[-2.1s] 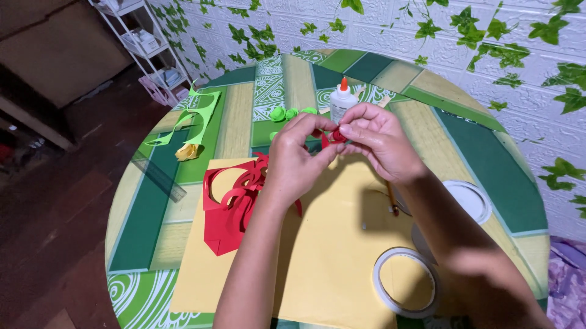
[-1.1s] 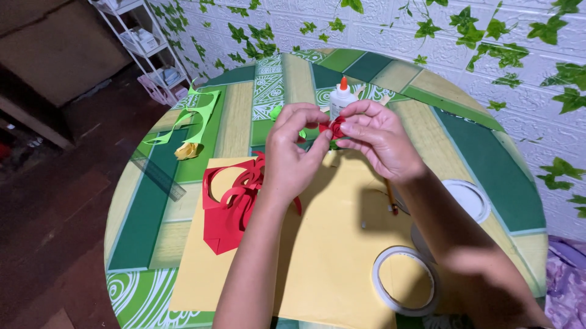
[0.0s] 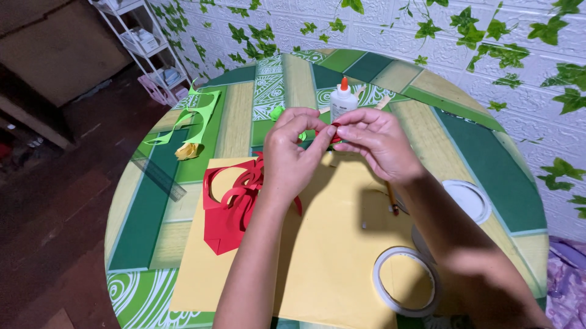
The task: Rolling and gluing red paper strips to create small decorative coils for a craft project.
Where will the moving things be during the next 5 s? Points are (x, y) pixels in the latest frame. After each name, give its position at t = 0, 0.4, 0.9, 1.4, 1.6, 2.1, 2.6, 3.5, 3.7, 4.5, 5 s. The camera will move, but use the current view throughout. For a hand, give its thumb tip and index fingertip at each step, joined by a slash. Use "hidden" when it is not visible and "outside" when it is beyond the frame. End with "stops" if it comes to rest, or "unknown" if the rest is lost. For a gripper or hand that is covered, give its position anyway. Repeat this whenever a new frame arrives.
red paper coil: (334, 134) (346, 119) (340, 125) (334, 132) (334, 132) (330, 133) (333, 133) (331, 128) (330, 128) (333, 128) (329, 139)
left hand: (331, 128)/(326, 131) (330, 127)/(323, 120) (323, 125)/(323, 125) (325, 129)/(326, 124) (324, 128)/(329, 120) (320, 127)/(322, 120) (325, 132)/(327, 125) (329, 137)/(325, 123) (328, 137)/(324, 122) (331, 139)/(329, 124) (328, 150)/(329, 135)
right hand: (341, 130)/(338, 121) (354, 118)/(350, 110) (348, 122)/(348, 113) (340, 130)/(341, 120) (340, 131)/(340, 120) (337, 134)/(340, 124) (340, 133)/(342, 128) (341, 129)/(339, 121) (339, 132)/(340, 120) (346, 124)/(338, 119) (339, 131)/(330, 132)

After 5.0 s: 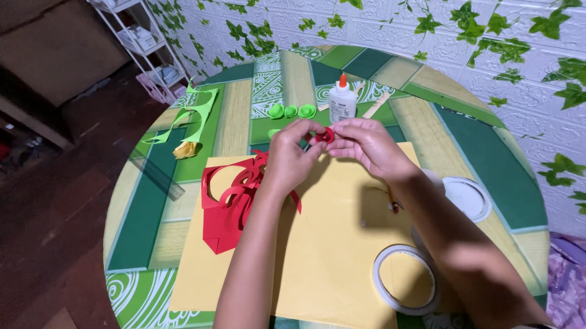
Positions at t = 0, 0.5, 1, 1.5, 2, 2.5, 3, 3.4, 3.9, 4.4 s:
red paper coil: (326, 136) (321, 149) (322, 156) (320, 156) (323, 158) (324, 167) stops
white tape roll: (406, 279) (406, 279) (406, 279) (406, 279) (406, 279) (406, 279) (406, 279) (406, 279) (406, 279) (385, 240)
left hand: (325, 147)/(325, 133) (323, 159)/(319, 147) (322, 161)/(321, 151) (319, 159)/(318, 153) (321, 161)/(319, 155) (326, 162)/(324, 156) (328, 164)/(324, 162) (322, 158)/(321, 156) (346, 159)/(345, 156) (381, 218)/(381, 205)
right hand: (336, 128)/(328, 129) (331, 147)/(325, 143) (328, 157)/(322, 151) (325, 159)/(321, 152) (327, 162)/(322, 152) (330, 165)/(325, 158) (359, 145)/(358, 140) (399, 135)/(399, 133) (412, 153)/(415, 149) (401, 135)/(398, 129)

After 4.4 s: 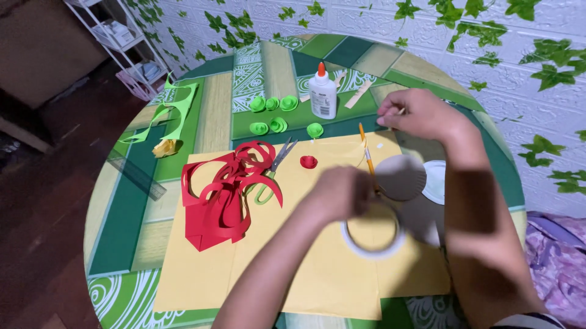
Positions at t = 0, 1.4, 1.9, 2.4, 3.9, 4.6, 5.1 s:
white tape roll: (372, 228) (336, 124) (325, 130) (316, 113) (334, 145) (330, 152) (328, 154)
bunch of red paper spiral strips: (241, 171) (241, 171) (241, 171) (241, 171) (221, 181) (241, 166) (229, 156)
left hand: (367, 207)/(366, 194) (320, 141)/(315, 120) (317, 141)/(314, 120) (319, 131)/(308, 122) (273, 165)/(272, 161) (221, 152)/(220, 142) (238, 180)/(237, 175)
right hand: (384, 122)/(380, 117) (340, 121)/(334, 129) (342, 116)/(333, 110) (322, 119)/(328, 88) (338, 133)/(328, 113) (332, 146)/(322, 125) (327, 149)/(317, 128)

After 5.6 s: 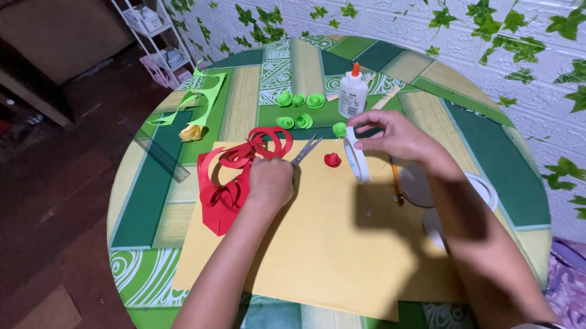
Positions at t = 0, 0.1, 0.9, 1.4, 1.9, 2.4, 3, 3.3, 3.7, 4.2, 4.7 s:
green-handled scissors: (297, 162) (297, 162) (298, 147) (325, 141) (325, 142) (324, 142) (328, 142) stops
left hand: (284, 177)/(284, 176) (283, 184)/(280, 177) (280, 169)/(287, 150) (307, 162)/(310, 141) (308, 163)/(312, 141) (306, 162)/(311, 145) (310, 164)/(314, 144) (309, 163)/(314, 142) (308, 162)/(313, 141) (312, 163)/(315, 140) (313, 162)/(315, 141)

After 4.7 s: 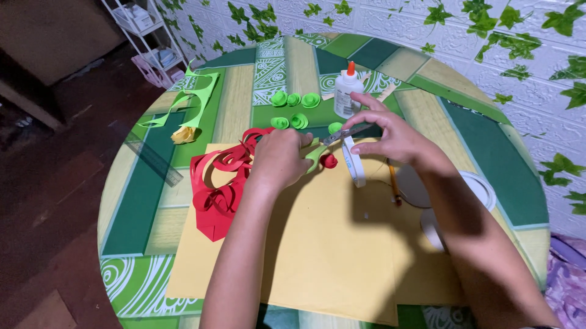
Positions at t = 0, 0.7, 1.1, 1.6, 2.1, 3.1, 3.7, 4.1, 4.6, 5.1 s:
white tape roll: (353, 161) (353, 160) (377, 153) (378, 148) stops
green-handled scissors: (326, 142) (292, 151) (295, 158) (266, 176) stops
small piece of white tape: hidden hidden hidden (335, 130) (328, 133) (314, 145) (312, 138) (315, 139) (319, 140) (313, 131)
left hand: (308, 163)/(310, 141) (279, 167)/(277, 158) (288, 160)/(286, 155) (329, 134)/(329, 127) (322, 136)/(322, 137) (312, 158)/(311, 150) (318, 160)/(310, 143) (320, 164)/(314, 145) (319, 168)/(317, 145) (317, 159)/(312, 135)
right hand: (350, 153)/(342, 126) (354, 155)/(351, 112) (371, 154)/(357, 126) (354, 152)/(337, 128) (352, 162)/(330, 131) (333, 156)/(326, 153) (343, 158)/(320, 148) (330, 170)/(322, 151) (333, 164)/(323, 153) (333, 158)/(324, 147)

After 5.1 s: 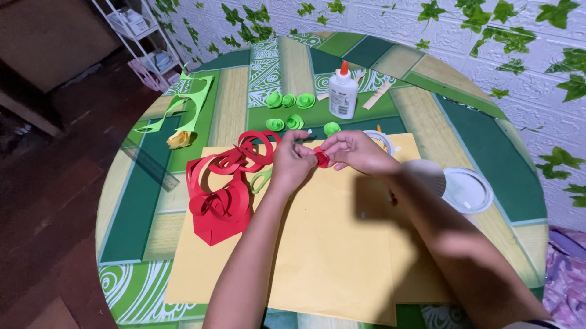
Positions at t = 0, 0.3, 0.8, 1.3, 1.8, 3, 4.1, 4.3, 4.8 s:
red paper coil: (320, 158) (316, 151) (318, 144) (317, 148) (315, 144) (315, 140) (325, 142) stops
small piece of white tape: (309, 132) (308, 128) (306, 121) (307, 119) (304, 117) (328, 141) hidden hidden hidden
left hand: (314, 160)/(309, 136) (311, 155)/(302, 130) (315, 152)/(306, 126) (321, 151)/(306, 126) (318, 149)/(303, 121) (316, 151)/(304, 117) (324, 153)/(305, 112) stops
right hand: (330, 158)/(321, 148) (326, 157)/(318, 148) (322, 152)/(319, 144) (324, 152)/(319, 140) (323, 150)/(320, 136) (328, 147)/(325, 130) (325, 150)/(322, 137) (325, 150)/(322, 132) (326, 155)/(324, 139)

